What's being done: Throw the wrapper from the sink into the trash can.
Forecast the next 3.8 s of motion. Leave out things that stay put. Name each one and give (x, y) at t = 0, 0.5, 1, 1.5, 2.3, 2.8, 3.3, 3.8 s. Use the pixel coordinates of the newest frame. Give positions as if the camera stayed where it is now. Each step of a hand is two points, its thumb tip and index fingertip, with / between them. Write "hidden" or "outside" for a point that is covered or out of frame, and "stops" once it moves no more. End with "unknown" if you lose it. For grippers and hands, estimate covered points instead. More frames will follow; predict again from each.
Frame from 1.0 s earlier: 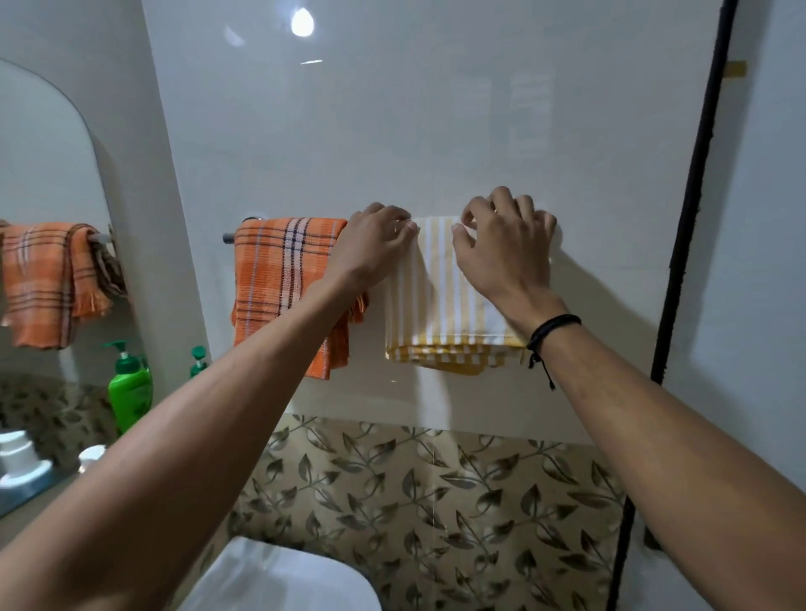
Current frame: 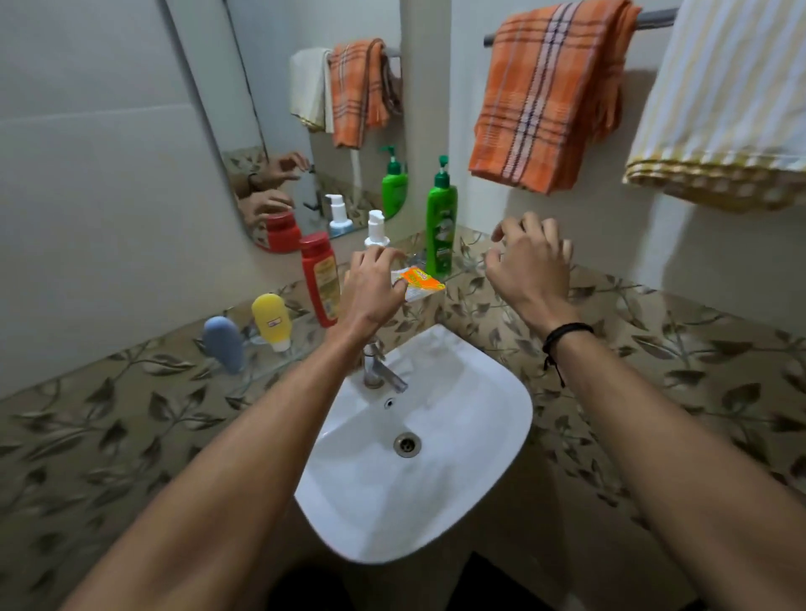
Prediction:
small white and orange packet: hidden (360, 303) (359, 302) (375, 326) (203, 566) (224, 607) (263, 609) outside
orange, yellow and white wrapper: (418, 282) (418, 282) (417, 280) (424, 306) (258, 540) (256, 579) (280, 598) hidden
left hand: (400, 282)/(399, 260) (369, 326)/(369, 302) (367, 326)/(366, 314) (374, 349)/(380, 337) (192, 598)/(197, 578) outside/(217, 606) outside/(259, 610) outside
right hand: (502, 249)/(502, 242) (440, 287)/(438, 279) (422, 316)/(411, 310) (441, 337)/(440, 335) (269, 516)/(255, 513) (261, 563)/(257, 562) (285, 591)/(283, 584) (281, 600)/(286, 599)

